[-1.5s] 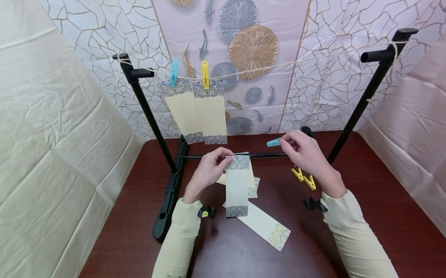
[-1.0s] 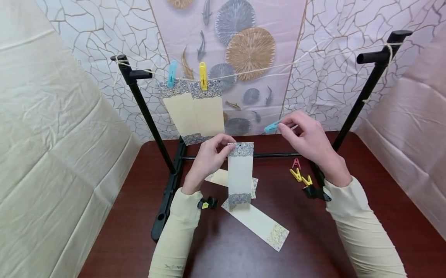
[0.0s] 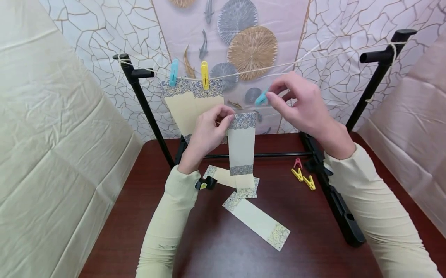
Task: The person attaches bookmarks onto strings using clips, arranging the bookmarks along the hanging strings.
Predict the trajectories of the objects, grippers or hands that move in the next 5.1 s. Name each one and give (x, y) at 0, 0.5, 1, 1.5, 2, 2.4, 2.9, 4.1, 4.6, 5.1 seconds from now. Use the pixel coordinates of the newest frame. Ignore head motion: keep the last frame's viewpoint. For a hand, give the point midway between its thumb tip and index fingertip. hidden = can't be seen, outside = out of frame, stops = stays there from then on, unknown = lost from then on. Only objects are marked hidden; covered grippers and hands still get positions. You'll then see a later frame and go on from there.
pale green bookmark with patterned ends: (242, 146) (241, 135) (241, 128) (240, 124) (243, 121) (242, 118) (239, 117) (243, 115) stops
blue clothespin: (263, 97) (260, 77) (256, 61) (246, 65) (242, 74) stops
left hand: (238, 116) (237, 105) (236, 94) (236, 89) (236, 86) (236, 83) (233, 87) (229, 130) (237, 154) (245, 169)
right hand: (273, 94) (269, 78) (266, 63) (255, 61) (247, 64) (243, 69) (251, 66) (285, 122) (292, 142) (295, 159)

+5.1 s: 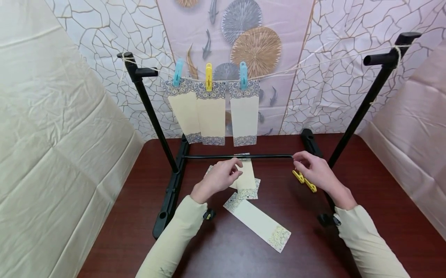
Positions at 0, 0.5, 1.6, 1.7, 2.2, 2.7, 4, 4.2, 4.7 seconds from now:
pale green bookmark with patterned ends: (256, 222) (256, 222) (257, 221) (257, 221) (256, 219) (259, 219) (265, 212) (265, 197) (255, 178)
yellow clothespin: (311, 185) hidden (307, 180) (307, 180) (304, 184) (305, 185) (303, 174) (302, 165) (306, 150)
left hand: (246, 169) (247, 184) (240, 204) (240, 204) (238, 205) (240, 199) (249, 183) (250, 174) (253, 150)
right hand: (297, 160) (300, 173) (308, 183) (308, 183) (308, 187) (308, 189) (306, 176) (305, 170) (308, 153)

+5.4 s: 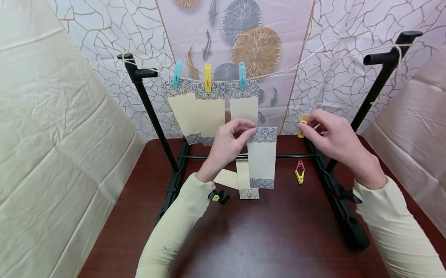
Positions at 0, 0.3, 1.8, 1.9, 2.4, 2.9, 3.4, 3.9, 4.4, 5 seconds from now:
pale green bookmark with patterned ends: (262, 159) (264, 153) (275, 133) (276, 131) (276, 128) (277, 126) (276, 122) (278, 119) (272, 115) (272, 115)
yellow clothespin: (302, 127) (299, 112) (286, 64) (285, 63) (281, 69) (279, 75) (278, 78) (276, 80) (277, 75) (277, 75)
left hand: (259, 129) (262, 121) (272, 96) (272, 95) (271, 92) (272, 89) (272, 85) (271, 90) (261, 103) (260, 127)
right hand: (304, 128) (302, 115) (292, 60) (291, 58) (285, 59) (282, 65) (279, 70) (282, 70) (298, 90) (303, 124)

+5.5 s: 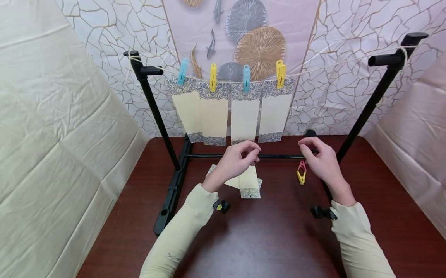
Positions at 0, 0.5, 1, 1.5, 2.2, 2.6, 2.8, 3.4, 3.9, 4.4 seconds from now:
cream bookmark with patterned ends: (248, 178) (248, 178) (248, 178) (249, 174) (243, 178) (243, 183) (244, 186) (255, 191) (269, 183) (276, 168)
cream bookmark with patterned ends: (233, 182) (233, 182) (233, 182) (233, 182) (229, 184) (234, 192) (237, 198) (245, 202) stops
yellow clothespin: (301, 178) (301, 178) (301, 178) (301, 178) (299, 176) (300, 180) (299, 180) (296, 176) (299, 166) (306, 150)
left hand: (263, 151) (257, 166) (252, 177) (260, 180) (256, 183) (258, 185) (257, 189) (264, 193) (272, 178) (278, 163)
right hand: (303, 144) (300, 159) (300, 166) (299, 171) (301, 175) (300, 179) (300, 179) (298, 174) (300, 165) (306, 149)

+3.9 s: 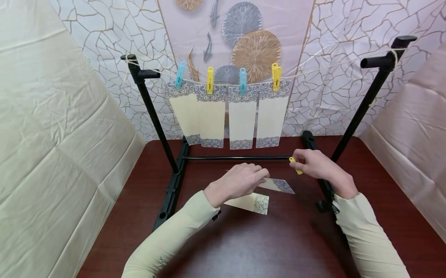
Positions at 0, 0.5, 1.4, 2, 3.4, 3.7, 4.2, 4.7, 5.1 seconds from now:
cream bookmark with patterned ends: (266, 183) (274, 167) (280, 145) (285, 135) (304, 122) (304, 120) (304, 119) (302, 117) (303, 112)
yellow clothespin: (295, 165) (303, 149) (314, 108) (319, 83) (314, 57) (313, 65) (309, 73) stops
left hand: (270, 179) (275, 164) (277, 138) (282, 126) (298, 110) (297, 109) (297, 106) (296, 107) (285, 115)
right hand: (297, 165) (303, 149) (315, 111) (321, 88) (314, 50) (314, 57) (310, 64) (311, 63) (319, 77)

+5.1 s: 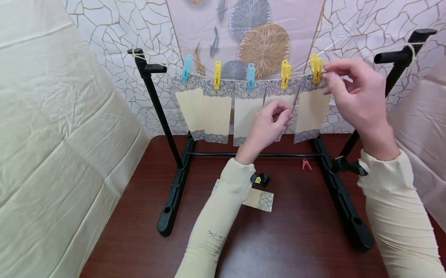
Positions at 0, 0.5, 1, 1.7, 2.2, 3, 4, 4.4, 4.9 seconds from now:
cream bookmark with patterned ends: (251, 198) (251, 198) (251, 198) (251, 198) (251, 198) (242, 193) (242, 191) (242, 191) (249, 192)
left hand: (293, 112) (278, 125) (263, 139) (251, 160) (244, 173) (231, 188) (227, 189) (226, 190) (229, 185)
right hand: (330, 72) (326, 105) (317, 131) (307, 155) (305, 164) (306, 167) (308, 169) stops

